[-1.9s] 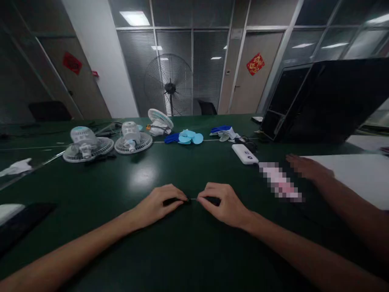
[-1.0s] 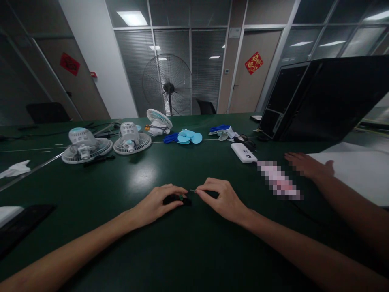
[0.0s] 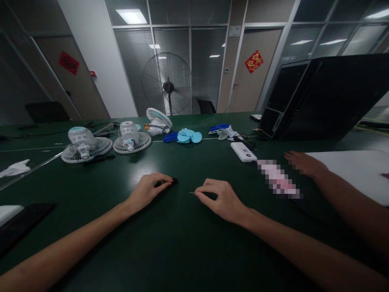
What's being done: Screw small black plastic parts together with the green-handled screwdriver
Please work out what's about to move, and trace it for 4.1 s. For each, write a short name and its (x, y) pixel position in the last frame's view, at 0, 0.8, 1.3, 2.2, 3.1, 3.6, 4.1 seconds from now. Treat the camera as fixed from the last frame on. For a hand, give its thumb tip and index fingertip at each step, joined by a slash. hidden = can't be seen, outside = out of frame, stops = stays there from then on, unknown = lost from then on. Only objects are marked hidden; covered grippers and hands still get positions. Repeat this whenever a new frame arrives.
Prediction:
small black plastic part: (174, 181) (131, 164) (131, 165) (131, 164) (183, 203) (184, 203) (180, 192)
left hand: (169, 184)/(174, 182) (128, 164)/(127, 162) (132, 161)/(132, 158) (131, 163)/(131, 161) (181, 206)/(188, 193) (182, 207)/(190, 191) (173, 195)/(182, 194)

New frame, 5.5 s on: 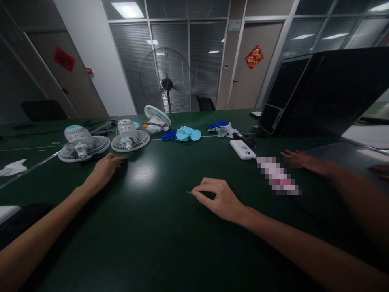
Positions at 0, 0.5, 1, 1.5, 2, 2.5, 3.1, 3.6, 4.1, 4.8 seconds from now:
left hand: (120, 164)/(125, 159) (114, 166)/(121, 157) (115, 159)/(117, 158) (118, 158)/(119, 156) (119, 161)/(120, 153) (120, 158)/(118, 154) (126, 163)/(124, 159) stops

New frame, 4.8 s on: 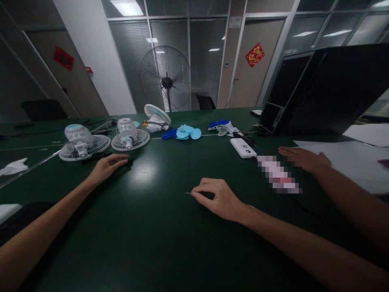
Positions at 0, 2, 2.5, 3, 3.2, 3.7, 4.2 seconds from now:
small black plastic part: hidden (128, 164) (128, 165) (128, 166) (128, 167) (173, 190) (180, 196)

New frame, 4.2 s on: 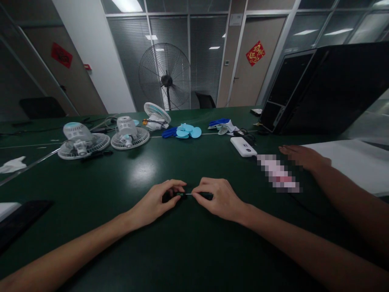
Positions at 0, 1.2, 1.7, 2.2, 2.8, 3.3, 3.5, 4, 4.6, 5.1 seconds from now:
small black plastic part: (181, 195) (183, 196) (184, 196) (167, 178) (138, 162) stops
left hand: (179, 198)/(187, 185) (179, 200)/(187, 184) (180, 202)/(187, 186) (163, 182)/(172, 176) (135, 163)/(134, 157) (130, 170)/(127, 169) (130, 169)/(126, 169) (131, 158)/(129, 156) (136, 159)/(135, 154) (140, 160)/(138, 158)

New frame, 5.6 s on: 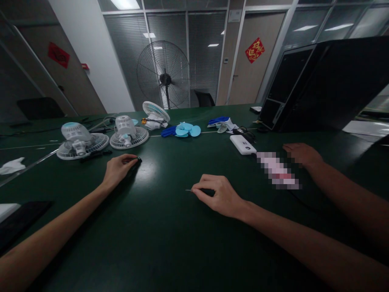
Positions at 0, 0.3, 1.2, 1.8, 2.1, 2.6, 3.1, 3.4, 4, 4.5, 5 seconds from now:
small black plastic part: (138, 161) (138, 162) (138, 163) (144, 166) (144, 167) (141, 172) (142, 166) (143, 165) stops
left hand: (138, 160)/(137, 158) (137, 160)/(136, 158) (138, 160)/(137, 160) (144, 164)/(143, 163) (144, 165)/(143, 163) (140, 170)/(143, 169) (146, 167)/(145, 161) (146, 165)/(146, 160) (147, 164)/(149, 160) (145, 160)/(145, 159) (144, 160)/(145, 159)

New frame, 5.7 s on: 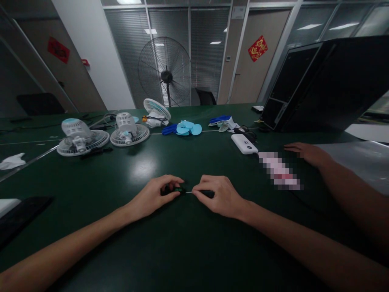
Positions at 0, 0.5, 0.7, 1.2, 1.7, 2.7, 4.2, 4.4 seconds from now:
small black plastic part: (181, 191) (182, 192) (181, 195) (181, 189) (141, 158) stops
left hand: (178, 193)/(184, 182) (180, 195)/(186, 181) (183, 199)/(188, 184) (174, 193)/(184, 187) (140, 160)/(143, 156) (139, 163)/(138, 159) (134, 156)/(132, 153) (135, 156)/(132, 153)

